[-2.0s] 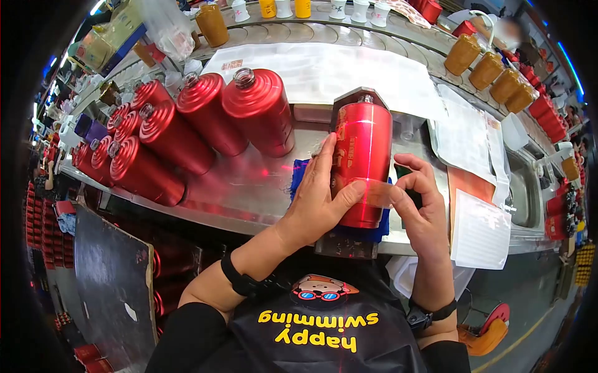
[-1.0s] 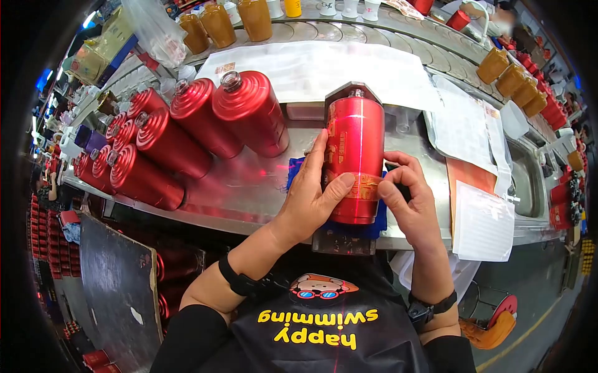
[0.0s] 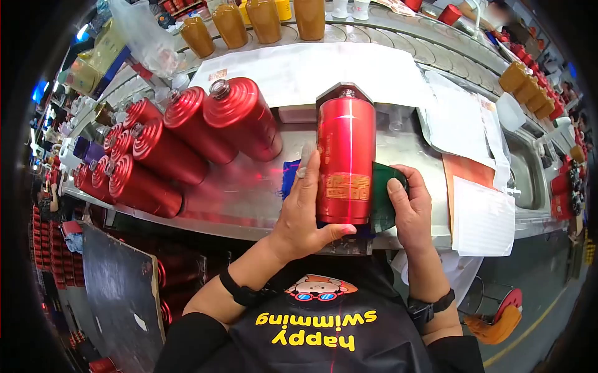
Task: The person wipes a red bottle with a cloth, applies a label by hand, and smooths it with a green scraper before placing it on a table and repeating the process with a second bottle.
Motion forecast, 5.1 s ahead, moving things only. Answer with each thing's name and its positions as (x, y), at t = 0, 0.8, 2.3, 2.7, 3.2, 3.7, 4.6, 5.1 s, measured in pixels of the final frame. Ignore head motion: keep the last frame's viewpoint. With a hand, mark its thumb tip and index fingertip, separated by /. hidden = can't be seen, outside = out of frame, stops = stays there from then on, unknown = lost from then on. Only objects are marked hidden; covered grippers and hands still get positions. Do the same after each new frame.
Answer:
green scraper: (386, 194) (375, 221) (381, 186) (397, 181) (379, 149) (377, 152) (383, 186) (382, 189)
left hand: (356, 236)/(312, 150) (331, 220)/(320, 174) (351, 224)/(321, 147) (349, 226)/(316, 146) (351, 225)/(312, 148) (336, 194)/(326, 168) (334, 184)/(331, 159) (328, 183)/(324, 153)
right hand: (390, 180)/(389, 170) (371, 230)/(365, 212) (379, 178)/(382, 166) (395, 168)/(398, 153) (361, 152)/(350, 138) (366, 147)/(360, 133) (375, 209)/(358, 182) (358, 223)/(351, 188)

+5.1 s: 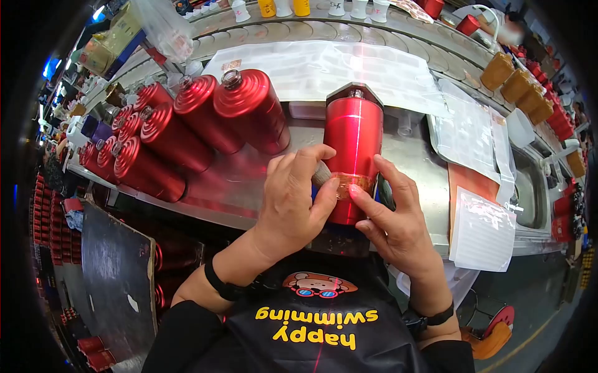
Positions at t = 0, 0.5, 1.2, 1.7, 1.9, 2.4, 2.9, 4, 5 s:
green scraper: (384, 192) (389, 190) (385, 188) (391, 187) (381, 191) (392, 201) (395, 202) (394, 203) (387, 198)
left hand: (331, 182)/(330, 151) (329, 180)/(326, 153) (328, 183)/(327, 155) (332, 181)/(333, 152) (327, 181)/(327, 152) (328, 180)/(326, 153) (326, 180)/(324, 154) (345, 195)/(322, 143) (342, 207)/(327, 151)
right hand: (357, 224)/(353, 189) (361, 218)/(359, 183) (355, 216)/(353, 184) (363, 215)/(364, 181) (352, 218)/(351, 186) (363, 226)/(361, 197) (368, 228)/(366, 201) (376, 208)/(385, 172) (370, 202)/(373, 178)

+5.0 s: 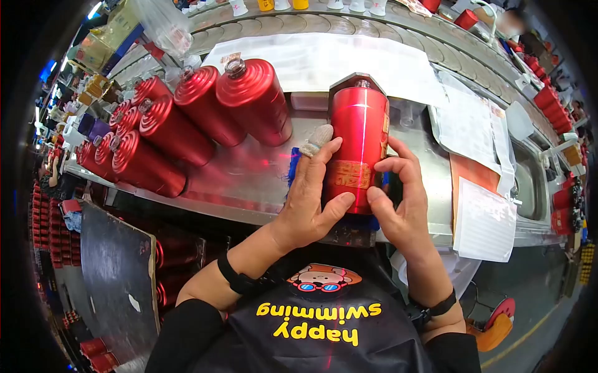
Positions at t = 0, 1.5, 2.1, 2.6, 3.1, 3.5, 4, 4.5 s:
green scraper: (394, 186) (410, 183) (376, 222) (367, 221) (376, 216) (377, 188) (394, 182) (386, 177)
left hand: (349, 196)/(333, 139) (354, 212)/(379, 204) (346, 211)/(317, 147) (348, 213)/(317, 144) (347, 216)/(324, 150) (347, 210)/(326, 150) (347, 209)/(322, 148) (350, 214)/(324, 146)
right hand: (377, 191)/(380, 167) (404, 177)/(416, 155) (367, 233)/(359, 209) (362, 213)/(354, 192) (361, 224)/(362, 206) (371, 193)/(372, 174) (394, 167)/(397, 163) (382, 160)/(387, 151)

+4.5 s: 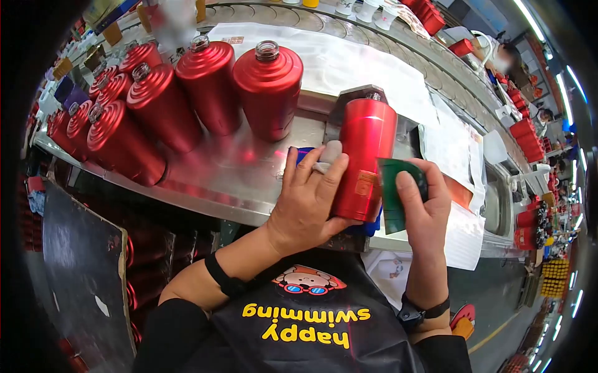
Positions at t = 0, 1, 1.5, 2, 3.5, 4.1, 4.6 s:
red bottle with gold lettering: (364, 157) (377, 161) (380, 153) (372, 158) stops
green scraper: (399, 191) (410, 200) (390, 196) (390, 203) (411, 194) (389, 238) (382, 204)
left hand: (353, 222)/(344, 153) (395, 157)/(400, 122) (364, 225)/(383, 162) (355, 218)/(350, 157) (356, 215)/(387, 185) (345, 218)/(345, 181) (349, 218)/(351, 168)
right hand: (399, 175)/(401, 167) (415, 187)/(414, 184) (396, 181)/(395, 176) (396, 187)/(391, 186) (410, 192)/(414, 184) (386, 246)/(390, 232) (378, 214)/(385, 201)

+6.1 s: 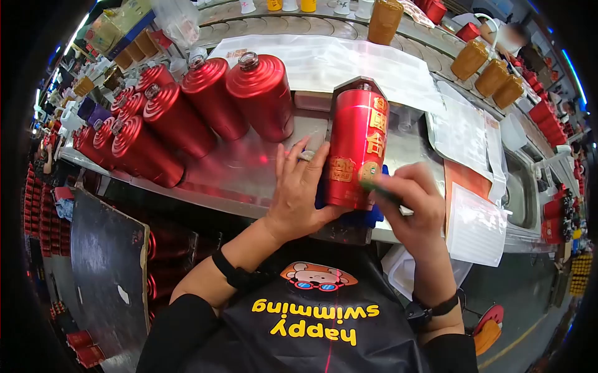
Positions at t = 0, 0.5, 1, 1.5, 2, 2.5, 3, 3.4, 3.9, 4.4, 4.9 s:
red bottle with gold lettering: (357, 147) (353, 147) (336, 141) (333, 136) (331, 136) (326, 135) (358, 148) stops
green scraper: (381, 190) (369, 200) (461, 252) (499, 276) (517, 288) (520, 311) (534, 331) (517, 320) (499, 308) (483, 298) (481, 289)
white cover sheet: (477, 225) (477, 225) (477, 225) (480, 234) (520, 245) (509, 301) (527, 301) (536, 306) (520, 308) (489, 286) hidden
thin gold decal strip: hidden hidden hidden hidden hidden hidden hidden hidden (474, 281) (434, 274) (440, 267)
left hand: (349, 209)/(325, 145) (349, 204)/(330, 141) (348, 207)/(324, 146) (345, 202)/(323, 146) (341, 196)/(324, 145) (340, 196)/(321, 146) (379, 224)/(387, 182) (473, 290)/(479, 276) (457, 284)/(452, 290) (444, 271)/(439, 280) (441, 247)/(444, 257)
right hand: (367, 210)/(372, 190) (366, 209)/(373, 194) (467, 253)/(471, 241) (465, 255)/(468, 255) (532, 282)/(531, 277) (531, 309)/(531, 305) (549, 322)/(553, 310) unknown

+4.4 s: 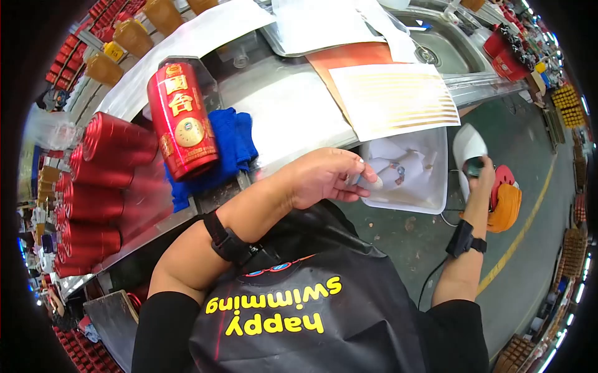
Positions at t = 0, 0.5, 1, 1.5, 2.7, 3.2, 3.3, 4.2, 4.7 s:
red bottle with gold lettering: (182, 119) (182, 119) (182, 119) (182, 119) (182, 119) (174, 119) (171, 120) (134, 128) (134, 128)
green scraper: (473, 167) (455, 159) (411, 143) (250, 111) hidden hidden hidden (185, 115) (232, 125)
thin gold decal strip: (356, 175) (339, 164) (258, 166) (221, 168) (297, 144) (305, 141) (306, 140) (170, 141) (203, 145)
left hand: (364, 165)/(370, 178) (321, 140)/(346, 150) (249, 142)/(281, 142) (171, 153)/(202, 165) (158, 196)/(142, 170) (192, 174)/(155, 138) (195, 178)/(161, 140) (164, 164)/(156, 121) (178, 191)/(200, 179)
right hand: (482, 156)/(479, 153) (353, 169)/(342, 152) (260, 157)/(254, 154) (220, 120)/(223, 110) (313, 142)/(313, 138) (322, 139)/(318, 131) (323, 139)/(320, 133) (170, 128)/(174, 117) (224, 88)/(220, 90)

